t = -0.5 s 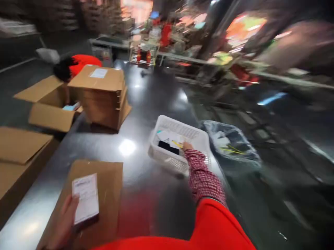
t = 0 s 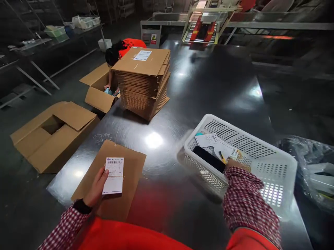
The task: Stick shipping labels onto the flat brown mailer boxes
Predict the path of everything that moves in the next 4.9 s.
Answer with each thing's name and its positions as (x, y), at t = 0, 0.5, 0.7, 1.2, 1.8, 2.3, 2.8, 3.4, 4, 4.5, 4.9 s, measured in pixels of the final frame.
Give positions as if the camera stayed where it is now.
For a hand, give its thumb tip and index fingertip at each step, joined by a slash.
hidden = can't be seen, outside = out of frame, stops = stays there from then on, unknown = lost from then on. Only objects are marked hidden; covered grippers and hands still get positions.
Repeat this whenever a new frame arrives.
strip of white shipping labels: (113, 176) (113, 172) (113, 169) (111, 167) (112, 167) stops
yellow and black pen: (230, 172) (237, 194) (241, 207) (166, 216) (119, 169) (118, 174) (118, 174) (117, 174) (118, 174) (118, 177) (117, 174)
left hand: (111, 170)/(112, 169) (109, 166)/(113, 166) (110, 167)/(112, 166) (106, 166)/(111, 157) (109, 169)/(113, 156) stops

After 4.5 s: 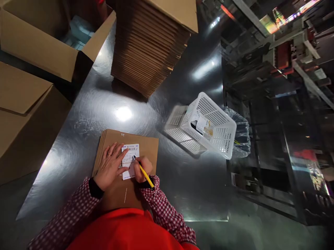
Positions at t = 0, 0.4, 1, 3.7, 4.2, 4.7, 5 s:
strip of white shipping labels: (130, 160) (130, 160) (130, 160) (143, 193) (158, 227) (159, 248) outside
yellow and black pen: (144, 172) (143, 170) (143, 171) (254, 155) (220, 136) (210, 128) (210, 128)
right hand: (136, 161)/(133, 162) (135, 160)/(132, 161) (135, 161)/(132, 163) (148, 183)/(147, 182) (252, 143)/(245, 138) outside/(164, 234) outside/(160, 243)

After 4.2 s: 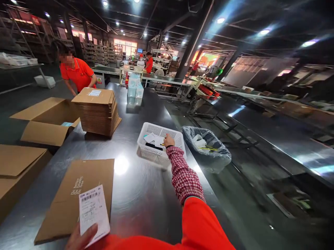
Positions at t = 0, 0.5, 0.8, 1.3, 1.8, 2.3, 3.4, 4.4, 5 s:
strip of white shipping labels: (94, 214) (86, 218) (73, 227) outside (5, 219) outside (11, 216) stops
single white shipping label: hidden hidden hidden hidden hidden hidden (41, 189) (51, 221) (60, 214)
left hand: (94, 219)/(94, 209) (83, 225)/(86, 214) (60, 234)/(69, 220) outside (4, 239)/(6, 231) (9, 192)/(6, 204) (29, 175)/(42, 168) (60, 203)/(60, 206) (70, 197)/(69, 200)
right hand: (163, 138)/(161, 137) (92, 219)/(97, 215) (85, 221)/(88, 216) (42, 185)/(48, 181) (19, 177)/(29, 175) (29, 164)/(36, 164) (48, 171)/(54, 173) (76, 206)/(76, 206) (84, 201)/(84, 202)

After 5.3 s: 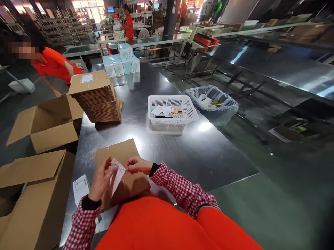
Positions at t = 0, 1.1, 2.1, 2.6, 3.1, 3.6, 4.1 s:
strip of white shipping labels: (81, 190) (81, 190) (82, 219) (84, 234) (87, 238) (92, 234) (93, 226)
single white shipping label: (117, 176) (127, 142) (126, 143) (126, 143) (126, 135) stops
left hand: (116, 167)/(113, 164) (134, 146)/(134, 143) (94, 229)/(82, 236) (82, 240)/(91, 237) (85, 248)/(89, 246) (89, 247)/(94, 241) outside/(99, 239)
right hand: (126, 170)/(126, 170) (133, 138)/(132, 138) (93, 242)/(88, 233) (110, 179)/(107, 177) (133, 140)/(129, 138) (136, 136)/(131, 135) (135, 137)/(130, 135)

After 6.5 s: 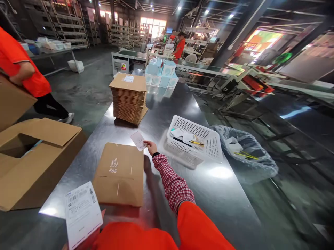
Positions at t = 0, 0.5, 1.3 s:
single white shipping label: (139, 140) (138, 140) (124, 150)
right hand: (147, 146)/(143, 142) (147, 146)/(143, 142) (84, 211)/(78, 217)

